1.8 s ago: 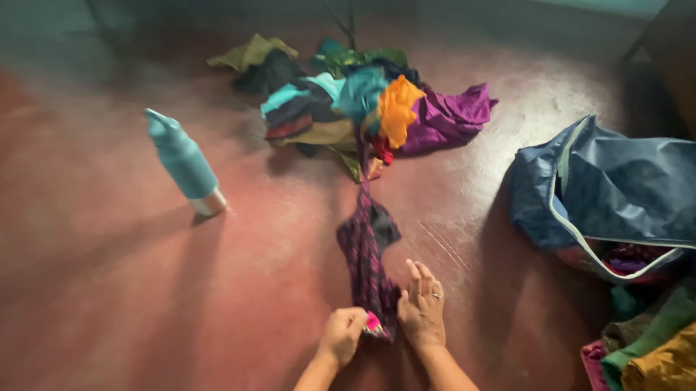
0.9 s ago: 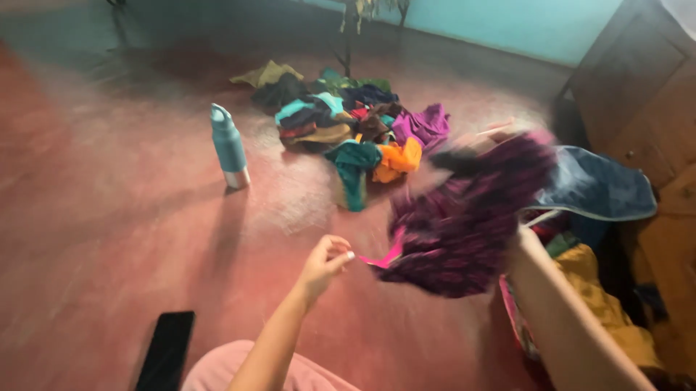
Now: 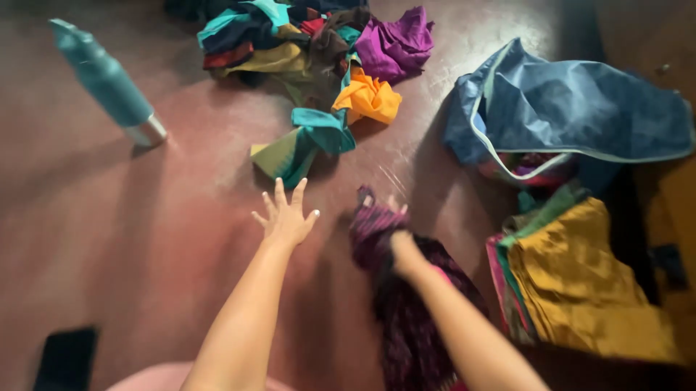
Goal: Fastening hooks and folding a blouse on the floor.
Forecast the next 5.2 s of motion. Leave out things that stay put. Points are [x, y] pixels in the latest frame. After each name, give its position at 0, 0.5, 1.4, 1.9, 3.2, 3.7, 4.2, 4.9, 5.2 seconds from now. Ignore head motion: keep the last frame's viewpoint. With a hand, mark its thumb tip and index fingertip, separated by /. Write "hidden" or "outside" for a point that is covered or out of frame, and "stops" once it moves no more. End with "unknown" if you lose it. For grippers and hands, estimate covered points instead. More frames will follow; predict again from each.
black blouse with pink floral print: [411, 299] [398, 234] [335, 217] [422, 250] [394, 272] [372, 304] [407, 327] [397, 305] [387, 267]
teal garment with pale gold cuff: [307, 143] [308, 107] [304, 140] stops
left hand: [317, 214]/[302, 178] [287, 117]/[267, 93] [347, 305]/[315, 252] [365, 275]/[360, 261] [310, 223]/[295, 178] [258, 309]/[254, 290] [278, 314]/[273, 293] [262, 203]/[242, 189] [228, 247]/[234, 239]
right hand: [379, 244]/[375, 219] [347, 213]/[337, 189] [367, 146]/[340, 157] [494, 171]/[468, 177] [506, 236]/[491, 230] [497, 262]/[492, 267] [606, 271]/[649, 251] [573, 264]/[596, 234] [558, 260]/[599, 229]

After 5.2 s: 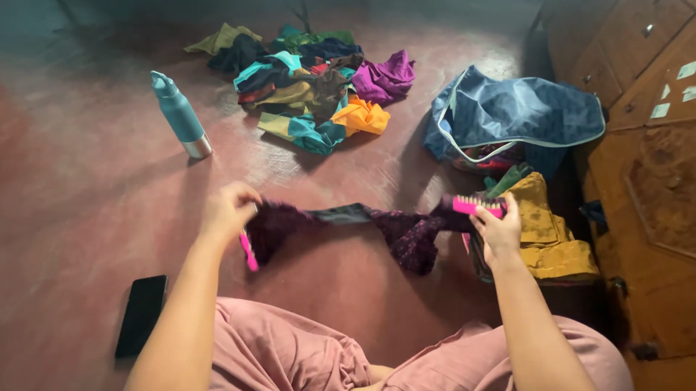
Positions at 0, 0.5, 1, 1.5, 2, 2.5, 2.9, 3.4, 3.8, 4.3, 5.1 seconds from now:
black blouse with pink floral print: [359, 217] [347, 230] [349, 241] [343, 241] [330, 237] [337, 243] [334, 243] [350, 263] [353, 263] [338, 275] [334, 280]
left hand: [254, 206]/[258, 201] [281, 298]/[283, 284] [273, 308]/[285, 284] [273, 296]/[282, 286] [263, 263]/[274, 248] [256, 261]/[235, 251] [262, 240]/[255, 220] [336, 296]/[342, 288] [349, 283]/[348, 248] [341, 272]/[342, 244] [341, 264]/[342, 260]
right hand: [479, 208]/[508, 186] [440, 262]/[434, 235] [445, 218]/[446, 214] [428, 254]/[445, 238] [434, 237]/[427, 225] [455, 290]/[435, 283] [389, 273]/[387, 246] [394, 268]/[398, 257] [394, 265]/[398, 258] [363, 275]/[365, 273] [362, 258]/[362, 256]

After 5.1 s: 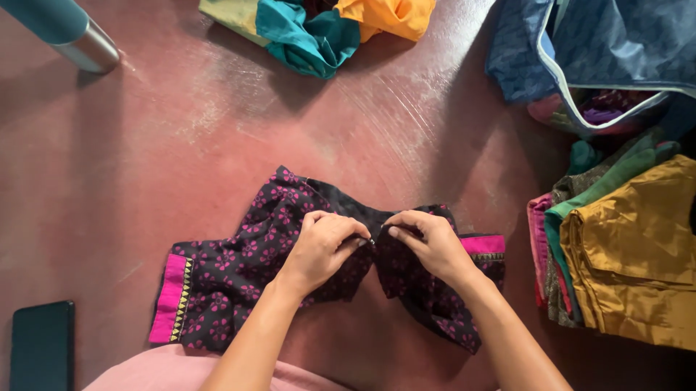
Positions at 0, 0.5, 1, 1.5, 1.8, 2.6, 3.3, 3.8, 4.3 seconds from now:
right hand: [391, 232]/[390, 225] [386, 228]/[387, 227] [377, 235]/[377, 234] [376, 237]/[376, 236] [377, 236]/[378, 236] [377, 233]/[378, 232] [376, 234]/[378, 234] [379, 231]/[378, 227] [374, 235]/[373, 233]

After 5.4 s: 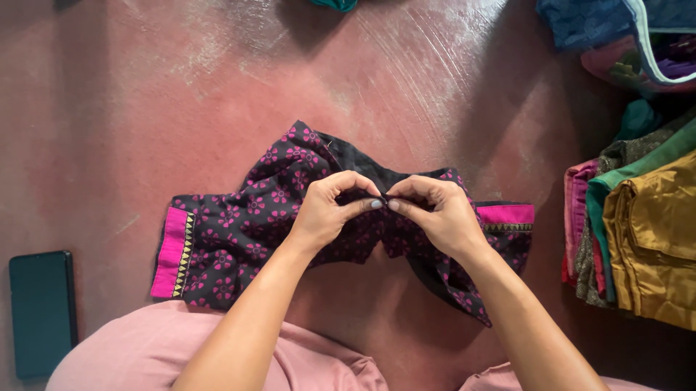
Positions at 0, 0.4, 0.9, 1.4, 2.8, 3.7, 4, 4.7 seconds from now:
black blouse with pink floral print: [355, 230] [354, 230] [356, 229] [356, 221] [357, 218] [358, 215] stops
left hand: [378, 205]/[375, 195] [376, 201]/[377, 194] [376, 197]/[374, 192] [365, 184]/[359, 166] [377, 191]/[371, 191] [379, 206]/[384, 195] [371, 210]/[381, 193] [371, 208]/[377, 195]
right hand: [391, 204]/[390, 200] [392, 204]/[391, 199] [393, 203]/[392, 201] [407, 189]/[415, 173] [393, 214]/[400, 184] [391, 214]/[391, 182] stops

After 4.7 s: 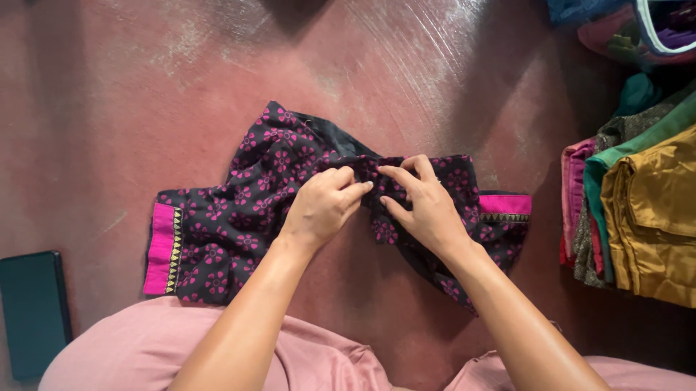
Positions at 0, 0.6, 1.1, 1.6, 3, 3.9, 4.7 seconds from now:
left hand: [362, 199]/[368, 186] [352, 188]/[356, 177] [366, 193]/[367, 160] [366, 199]/[362, 181] [364, 190]/[363, 156] [357, 184]/[357, 174] [377, 195]/[372, 191]
right hand: [384, 204]/[381, 171] [382, 205]/[381, 165] [394, 187]/[393, 166] [391, 185]/[392, 176] [399, 180]/[400, 168] [384, 210]/[388, 183] [382, 212]/[387, 174]

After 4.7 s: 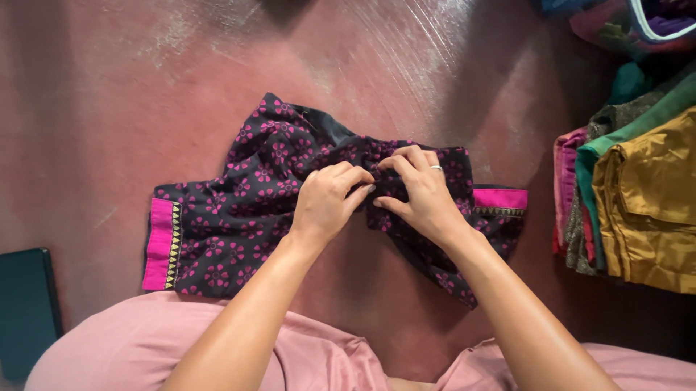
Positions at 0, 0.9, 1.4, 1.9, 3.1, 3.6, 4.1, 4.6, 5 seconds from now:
left hand: [372, 187]/[367, 183] [360, 168]/[356, 167] [369, 179]/[364, 176] [371, 188]/[368, 183] [354, 197]/[352, 198] [345, 193]/[347, 192] [362, 195]/[360, 186] [357, 199]/[361, 196] [359, 198]/[357, 197]
right hand: [378, 205]/[382, 166] [375, 211]/[381, 149] [374, 214]/[389, 145] [372, 213]/[386, 146] [370, 212]/[384, 147] [374, 210]/[383, 147] [378, 202]/[382, 187] [384, 191]/[381, 186] [389, 191]/[387, 188]

